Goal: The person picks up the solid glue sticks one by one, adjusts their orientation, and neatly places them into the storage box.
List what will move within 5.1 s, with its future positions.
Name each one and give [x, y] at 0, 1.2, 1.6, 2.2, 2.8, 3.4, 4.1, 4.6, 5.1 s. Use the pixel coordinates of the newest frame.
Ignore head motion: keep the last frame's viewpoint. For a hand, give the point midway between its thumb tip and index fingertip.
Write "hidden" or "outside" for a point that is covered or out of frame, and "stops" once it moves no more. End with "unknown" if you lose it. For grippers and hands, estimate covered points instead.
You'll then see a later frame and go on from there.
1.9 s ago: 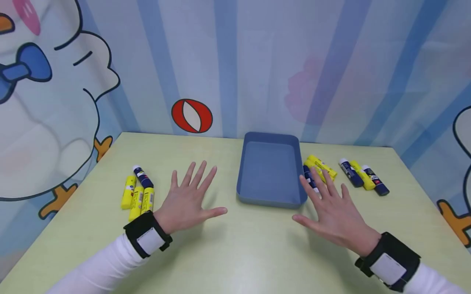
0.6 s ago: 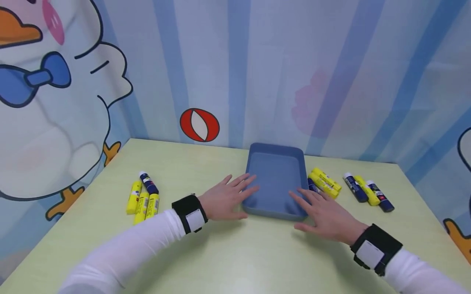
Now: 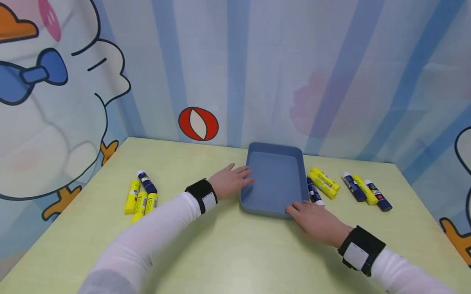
blue plastic tray: [275, 180] [262, 195] [256, 200] [254, 205] [262, 210] stops
left hand: [244, 179] [228, 193] [232, 211] [237, 220] [251, 231] [256, 238] [215, 178] [217, 191] [217, 191]
right hand: [287, 212] [299, 213] [300, 207] [300, 194] [302, 199] stops

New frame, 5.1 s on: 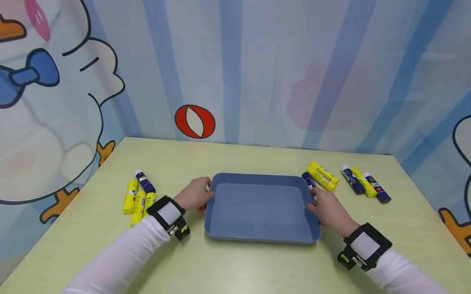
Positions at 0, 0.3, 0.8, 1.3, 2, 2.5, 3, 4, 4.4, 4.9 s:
dark blue glue stick: [310, 183] [310, 183] [310, 183] [310, 183] [309, 185] [314, 183] [289, 183] [231, 206] [227, 206] [220, 207]
right hand: [302, 196] [302, 196] [311, 177] [308, 181] [304, 187] [307, 181] [284, 178] [231, 201] [227, 201] [222, 202]

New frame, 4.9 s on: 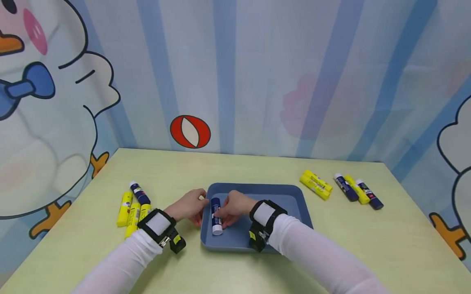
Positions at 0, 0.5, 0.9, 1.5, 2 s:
right hand: [218, 211] [217, 211] [221, 211] [245, 209] [275, 183]

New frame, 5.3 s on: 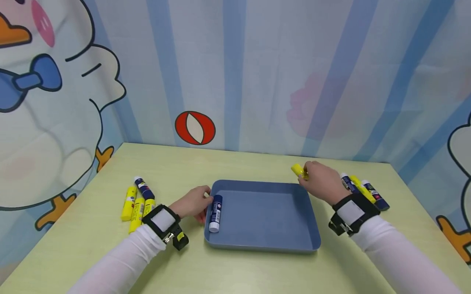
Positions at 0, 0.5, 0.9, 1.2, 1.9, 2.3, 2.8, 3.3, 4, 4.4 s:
yellow glue stick: [301, 173] [285, 187] [262, 203] [250, 210] [238, 212] [232, 212] [227, 214] stops
right hand: [297, 176] [278, 182] [256, 198] [246, 204] [234, 206] [229, 203] [226, 206] [242, 190] [298, 162] [313, 155]

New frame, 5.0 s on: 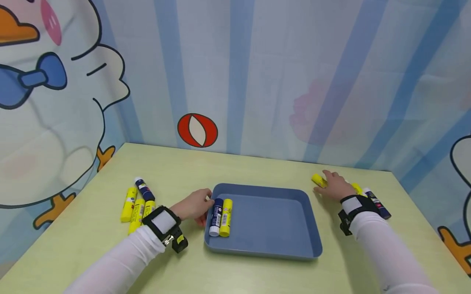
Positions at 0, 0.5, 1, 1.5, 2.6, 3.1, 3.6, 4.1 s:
yellow glue stick: [322, 182] [320, 182] [319, 182] [317, 169] [259, 197] [246, 217] [242, 219] [240, 218]
right hand: [312, 177] [312, 180] [313, 182] [309, 171] [252, 189] [242, 210] [238, 210] [236, 207]

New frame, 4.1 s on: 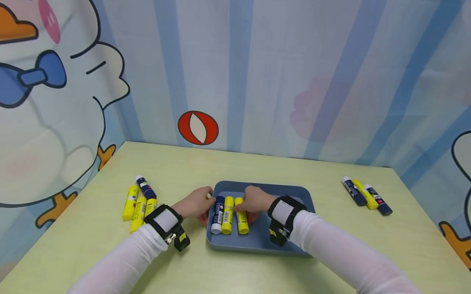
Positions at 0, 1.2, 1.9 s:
right hand: [238, 205] [243, 191] [306, 162]

